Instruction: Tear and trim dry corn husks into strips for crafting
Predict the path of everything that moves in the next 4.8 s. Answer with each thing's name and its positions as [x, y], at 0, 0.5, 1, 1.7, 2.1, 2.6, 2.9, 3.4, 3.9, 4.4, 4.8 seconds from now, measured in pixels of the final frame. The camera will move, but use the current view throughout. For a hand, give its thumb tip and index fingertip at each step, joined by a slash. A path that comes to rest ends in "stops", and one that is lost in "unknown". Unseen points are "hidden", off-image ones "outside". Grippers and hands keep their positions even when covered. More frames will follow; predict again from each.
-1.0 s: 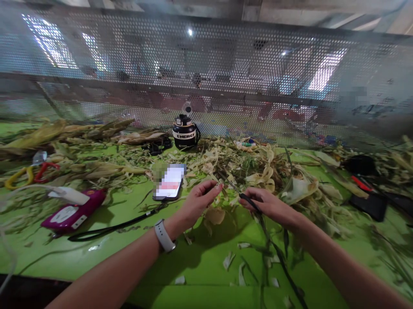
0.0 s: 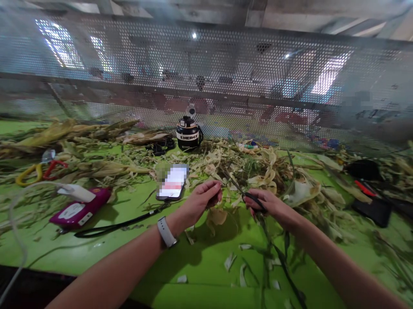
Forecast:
black scissors: [247, 196] [250, 191] [246, 201] [242, 204] stops
small trimmed husk piece: [220, 186] [220, 187] [219, 185] [226, 192] [227, 193] [228, 191] [220, 188] [228, 192] [223, 191] [227, 183] [225, 189]
left hand: [224, 186]/[221, 192] [221, 184]/[221, 182] [218, 185]/[219, 178] [227, 199]/[225, 186] [230, 195]/[234, 187] [226, 191]/[226, 182] [220, 185]/[220, 181] [226, 196]/[227, 180] [222, 187]/[221, 187] [223, 188]/[222, 188] [227, 194]/[224, 192]
right hand: [242, 199]/[249, 207] [242, 195]/[251, 201] [249, 206]/[251, 206] [231, 204]/[229, 206] [234, 203]/[231, 205] [239, 204]/[237, 205] [229, 220]/[226, 219] [238, 189]/[232, 193] [226, 190]/[227, 193] [232, 179]/[231, 182] [226, 187]/[226, 194]

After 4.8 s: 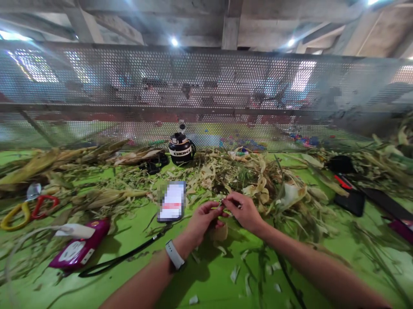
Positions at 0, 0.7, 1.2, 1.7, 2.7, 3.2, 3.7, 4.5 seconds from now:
small trimmed husk piece: [223, 203] [227, 191] [226, 180] [231, 160] hidden hidden hidden hidden
tangled corn husk bunch: [256, 182] [256, 182] [256, 182] [256, 182] [256, 182] [257, 179] [258, 154] [264, 184]
left hand: [225, 209]/[222, 206] [233, 222]/[231, 225] [236, 252]/[242, 248] [235, 245]/[241, 244] [235, 236]/[238, 236] [234, 239]/[239, 238] [235, 237]/[238, 236] [249, 201]/[234, 174]
right hand: [224, 202]/[224, 207] [226, 186]/[226, 191] [223, 174]/[228, 178] [231, 161]/[230, 161] [241, 155]/[241, 154] [246, 154]/[247, 152] [263, 128]/[263, 128] [237, 146]/[238, 150]

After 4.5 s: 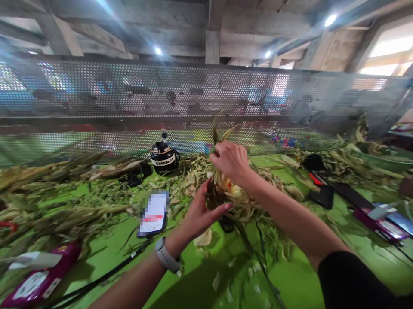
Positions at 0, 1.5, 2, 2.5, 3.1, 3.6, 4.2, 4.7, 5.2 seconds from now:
tangled corn husk bunch: [229, 189] [229, 179] [222, 181] [223, 180] [223, 183] stops
left hand: [227, 205]/[214, 179] [215, 180]/[211, 189] [213, 180]/[213, 184] [215, 183]/[216, 175] [216, 185]/[216, 179] [214, 182]/[213, 186] [213, 181]/[208, 185] [221, 194]/[215, 177] unknown
right hand: [214, 152]/[216, 156] [239, 165]/[237, 169] [223, 179]/[224, 176] [223, 179]/[226, 182] [222, 182]/[224, 180] [228, 175]/[232, 178] [223, 179]/[228, 180] [223, 181]/[222, 179] [230, 187]/[224, 184]

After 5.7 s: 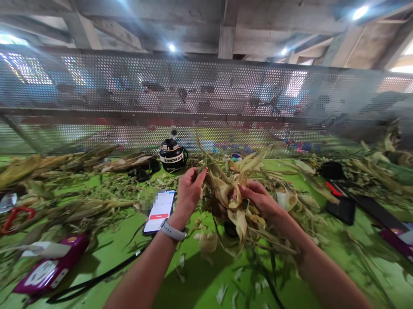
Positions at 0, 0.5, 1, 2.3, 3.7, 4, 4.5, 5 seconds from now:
tangled corn husk bunch: [234, 199] [282, 197] [299, 201] [273, 195] [250, 196] [263, 200] [280, 218] [277, 206]
left hand: [205, 170]/[204, 172] [188, 170]/[188, 171] [221, 161]/[219, 151] [251, 179]/[249, 181] [243, 175]/[241, 176] [250, 190]/[257, 185] [310, 278]/[331, 280] [259, 189]/[259, 187]
right hand: [241, 187]/[238, 196] [292, 169]/[293, 181] [303, 172]/[304, 181] [280, 171]/[275, 172] [250, 178]/[247, 183] [262, 171]/[259, 177] [268, 183]/[265, 188] [274, 185]/[263, 176]

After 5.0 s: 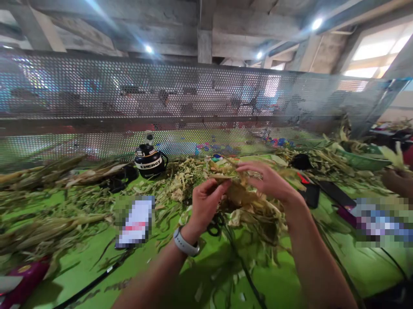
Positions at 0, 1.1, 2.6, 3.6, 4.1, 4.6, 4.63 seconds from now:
tangled corn husk bunch: [245, 199] [234, 210] [237, 217] [235, 219] [225, 218] [230, 164] [225, 162]
long pointed corn husk: hidden [226, 164] [238, 168] [250, 158] [283, 143] [266, 145] [262, 147]
left hand: [229, 185]/[230, 183] [233, 196]/[225, 177] [229, 198]/[228, 182] [234, 194]/[230, 175] [237, 201]/[242, 183] [223, 148]/[214, 146] [223, 148]/[214, 146]
right hand: [246, 180]/[236, 172] [226, 174]/[229, 177] [231, 175]/[232, 176] [236, 167]/[236, 167] [271, 151]/[269, 155] [260, 153]/[257, 158] [257, 154]/[254, 159]

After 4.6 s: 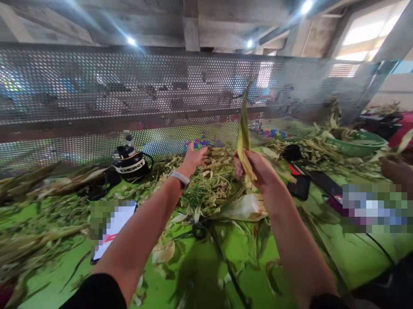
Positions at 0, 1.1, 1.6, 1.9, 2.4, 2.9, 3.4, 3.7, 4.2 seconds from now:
black scissors: [197, 230] [204, 201] [200, 202] stops
long pointed corn husk: [245, 142] [223, 182] [228, 186] [222, 183] [190, 198] [189, 217] [176, 213] [177, 211] [175, 208]
pale yellow husk leaf: hidden hidden hidden hidden hidden hidden hidden [191, 201] [215, 172]
left hand: [208, 144]/[199, 142] [202, 212]/[203, 194] outside/[229, 299] [241, 221]/[242, 207] [198, 214]/[196, 211] [182, 218]/[183, 222] [176, 212]/[174, 224] [173, 213]/[170, 222] [169, 207]/[168, 209]
right hand: [239, 150]/[237, 156] [215, 179]/[219, 185] [224, 187]/[227, 193] [216, 187]/[218, 191] [196, 203]/[201, 202] [192, 209]/[192, 213] [186, 230]/[189, 231] [205, 201]/[208, 205] [233, 176]/[234, 179]

